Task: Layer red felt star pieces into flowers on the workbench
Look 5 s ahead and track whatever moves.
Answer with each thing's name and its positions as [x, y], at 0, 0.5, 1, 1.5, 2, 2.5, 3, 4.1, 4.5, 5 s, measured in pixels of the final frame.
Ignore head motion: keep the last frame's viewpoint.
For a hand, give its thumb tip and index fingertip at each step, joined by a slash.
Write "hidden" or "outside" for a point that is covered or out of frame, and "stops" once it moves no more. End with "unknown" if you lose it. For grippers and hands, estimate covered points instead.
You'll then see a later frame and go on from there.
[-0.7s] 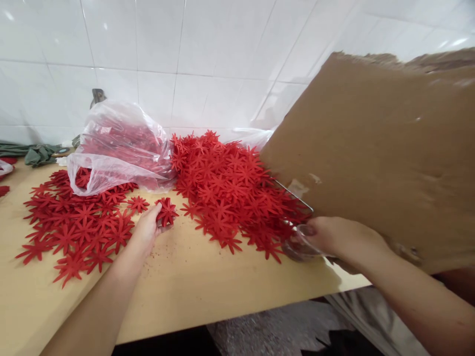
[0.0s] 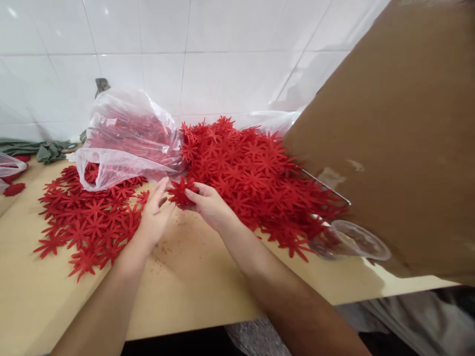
stack of red felt stars: [182, 193] [182, 201] [178, 201] [183, 208] [184, 209] [176, 210] [177, 210] [179, 208] stops
left hand: [177, 204]/[171, 181] [187, 203]/[185, 195] [177, 200]/[178, 198] [187, 205]/[184, 203] [188, 206]/[184, 204] [182, 203]/[178, 201] stops
right hand: [180, 190]/[180, 189] [182, 197]/[183, 197] [181, 198]/[181, 205] [184, 199]/[182, 197] [184, 200]/[185, 200] [195, 190]/[199, 195] [185, 199]/[192, 199] [235, 161]/[232, 160] [185, 197]/[183, 194] [183, 200]/[180, 194]

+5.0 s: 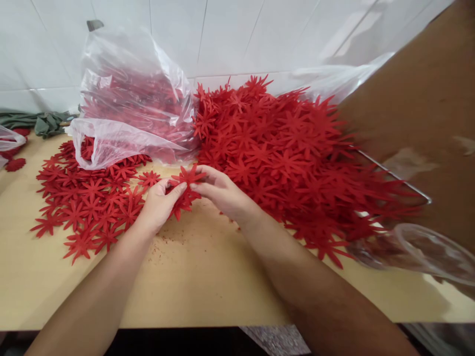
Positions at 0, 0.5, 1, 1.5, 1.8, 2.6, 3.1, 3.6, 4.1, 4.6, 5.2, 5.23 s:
stack of red felt stars: [183, 193] [183, 194] [183, 198] [184, 197] [183, 199] [179, 203] [183, 201] [182, 199] [185, 208] [183, 204] [169, 194] [167, 193]
left hand: [188, 185]/[185, 185] [189, 188]/[182, 189] [192, 189]/[187, 189] [191, 187]/[185, 191] [191, 187]/[187, 190] [191, 186]/[186, 185] [193, 189]/[189, 190] [192, 186]/[188, 185] [194, 187]/[192, 193] [188, 185]/[186, 181] [169, 175]/[172, 177] [165, 173]/[169, 175]
right hand: [187, 185]/[185, 177] [193, 174]/[191, 176] [187, 179]/[189, 177] [218, 163]/[221, 152] [187, 183]/[184, 185] [203, 162]/[204, 176] [186, 175]/[185, 179] [200, 165]/[205, 174] [228, 159]/[225, 153] [180, 189]/[179, 178] [242, 152]/[245, 139] [235, 155]/[238, 142]

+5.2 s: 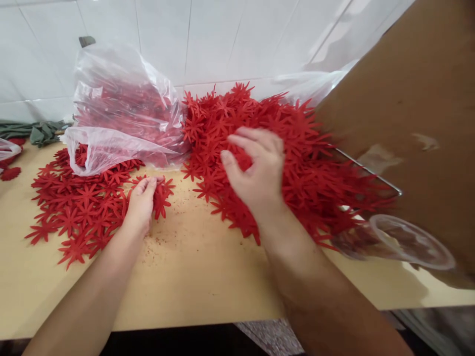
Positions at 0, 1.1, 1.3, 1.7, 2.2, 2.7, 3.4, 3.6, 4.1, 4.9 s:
stack of red felt stars: [160, 196] [173, 188] [173, 187] [178, 189] [185, 191] [167, 186] [180, 189] [175, 189] [180, 191] [177, 196]
left hand: [158, 176]/[161, 179] [165, 183]/[164, 178] [164, 180]/[162, 179] [171, 184]/[168, 172] [182, 189]/[182, 182] [161, 180]/[161, 183] [181, 190]/[176, 188] [179, 188]/[174, 184] [180, 193]/[174, 188] [173, 183]/[169, 185]
right hand: [221, 157]/[223, 145] [178, 183]/[186, 185] [180, 182]/[189, 183] [224, 155]/[227, 149] [185, 180]/[183, 186] [178, 190]/[182, 192] [179, 190]/[174, 183] [176, 192]/[171, 184] [186, 172]/[185, 177] [170, 195]/[169, 196]

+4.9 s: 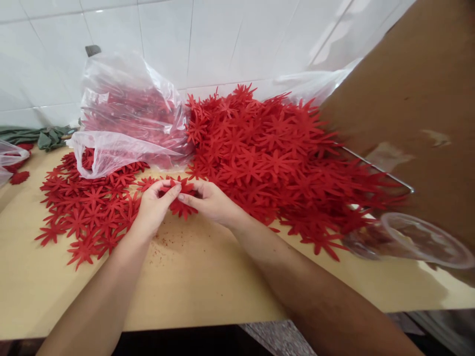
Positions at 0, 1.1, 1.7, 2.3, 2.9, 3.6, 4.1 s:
left hand: [178, 184]/[174, 187] [172, 188]/[175, 191] [175, 183]/[171, 191] [170, 181]/[160, 190] [169, 186]/[170, 186] [174, 185]/[171, 187] [159, 190]/[163, 182]
right hand: [176, 197]/[175, 197] [181, 187]/[184, 193] [177, 194]/[174, 189] [183, 188]/[188, 191] [182, 195]/[187, 189] [175, 202]/[178, 196] [185, 181]/[191, 191]

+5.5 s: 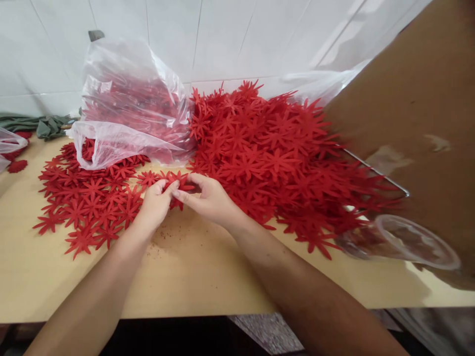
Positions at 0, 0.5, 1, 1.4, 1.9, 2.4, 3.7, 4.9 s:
stack of red felt stars: [177, 189] [181, 188] [179, 188] [179, 189] [179, 188] [174, 188] [170, 184] [174, 172]
left hand: [181, 183]/[178, 190] [187, 186]/[184, 185] [184, 184]/[180, 187] [181, 185]/[178, 185] [183, 184]/[179, 191] [172, 176]/[168, 180] [161, 178]/[164, 173] [175, 178]/[172, 185]
right hand: [173, 192]/[174, 190] [187, 175]/[192, 188] [232, 151]/[231, 155] [194, 173]/[193, 167] [177, 187]/[177, 186] [198, 168]/[201, 165] [220, 131]/[224, 122] [172, 177]/[177, 179]

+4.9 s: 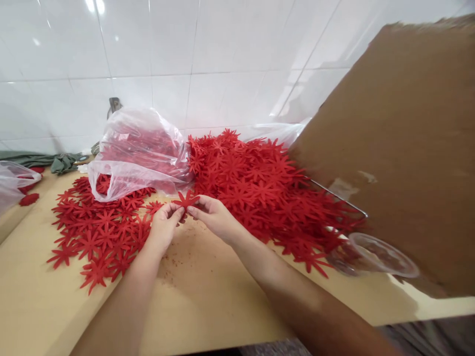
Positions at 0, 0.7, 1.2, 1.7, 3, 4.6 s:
stack of red felt stars: [185, 203] [174, 202] [184, 207] [192, 210] [187, 210] hidden
red felt star: hidden [190, 211] [202, 232] stops
left hand: [186, 208]/[182, 214] [177, 202]/[177, 202] [189, 212]/[186, 199] [185, 207]/[187, 209] [179, 208]/[176, 204] [172, 213]/[179, 208]
right hand: [185, 208]/[187, 208] [194, 212]/[196, 215] [194, 200]/[203, 207] [197, 207]/[200, 216] [205, 200]/[209, 204] [253, 177]/[267, 148]

